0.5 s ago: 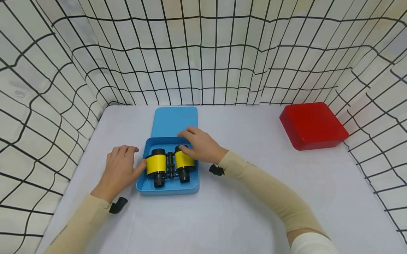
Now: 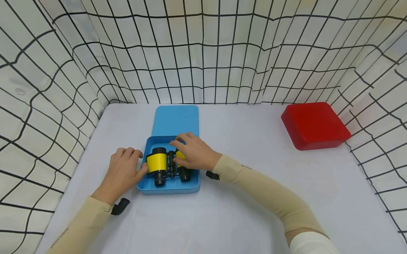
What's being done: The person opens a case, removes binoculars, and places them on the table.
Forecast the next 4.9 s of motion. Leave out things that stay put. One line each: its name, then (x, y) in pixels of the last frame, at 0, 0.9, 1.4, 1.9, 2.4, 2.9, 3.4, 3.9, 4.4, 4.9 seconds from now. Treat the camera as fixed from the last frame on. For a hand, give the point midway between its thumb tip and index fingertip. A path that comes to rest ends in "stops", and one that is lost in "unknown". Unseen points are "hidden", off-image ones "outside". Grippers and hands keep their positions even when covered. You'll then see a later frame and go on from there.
right hand: (165, 152) (159, 165) (160, 166) stops

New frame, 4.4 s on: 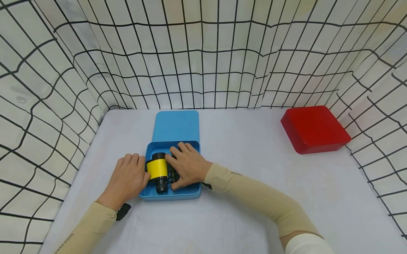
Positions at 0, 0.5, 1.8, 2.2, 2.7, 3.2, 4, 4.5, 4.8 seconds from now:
yellow and black binoculars: (171, 170) (172, 169) (172, 166) (172, 165) (172, 164) (174, 163) (177, 163) (181, 161) (185, 161)
right hand: (162, 172) (163, 171) (163, 168) (163, 167) (163, 166) (165, 165) (168, 165) (172, 164) (176, 163)

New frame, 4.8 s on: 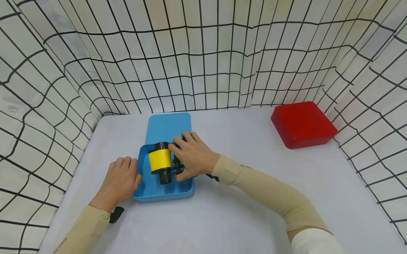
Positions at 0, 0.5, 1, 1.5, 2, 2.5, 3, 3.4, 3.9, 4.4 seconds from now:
yellow and black binoculars: (176, 161) (181, 159) (186, 158) (191, 156) (194, 155) (196, 155) (199, 157) (201, 155) (205, 154) (209, 154)
right hand: (167, 163) (172, 161) (176, 159) (181, 157) (183, 157) (185, 158) (188, 158) (191, 158) (195, 156) (198, 156)

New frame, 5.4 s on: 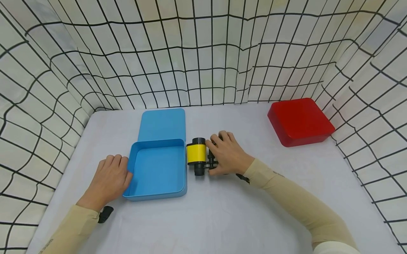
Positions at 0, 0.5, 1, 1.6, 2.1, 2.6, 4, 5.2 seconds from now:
left hand: (119, 169) (119, 168) (120, 168) (120, 168) (120, 168) (120, 168) (140, 137) (201, 115)
right hand: (200, 158) (201, 161) (199, 163) (199, 163) (200, 164) (200, 164) (228, 144) (290, 119)

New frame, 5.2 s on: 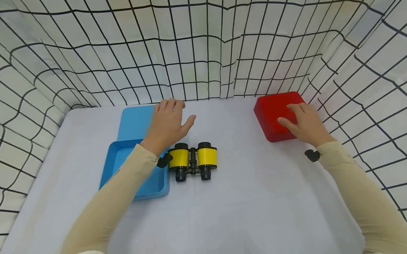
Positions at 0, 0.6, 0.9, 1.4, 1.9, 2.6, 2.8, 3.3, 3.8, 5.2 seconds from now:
red plastic box: (284, 116) (284, 116) (284, 116) (284, 116) (284, 116) (284, 116) (284, 116) (280, 119) (280, 120) (276, 125)
left hand: (181, 113) (205, 111) (216, 114) (230, 116) (246, 120) (262, 128) (261, 129) (258, 130) (256, 129) (252, 135)
right hand: (275, 115) (287, 112) (291, 113) (291, 114) (292, 115) (292, 114) (292, 114) (289, 117) (290, 117) (286, 126)

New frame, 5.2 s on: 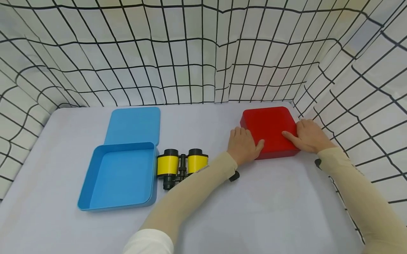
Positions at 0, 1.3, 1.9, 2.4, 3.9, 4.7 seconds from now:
red plastic box: (270, 133) (258, 142) (255, 148) (254, 154) (256, 165) (258, 165)
left hand: (246, 142) (232, 154) (227, 161) (225, 165) (224, 177) (221, 173)
right hand: (281, 133) (270, 143) (267, 150) (267, 156) (269, 169) (268, 155)

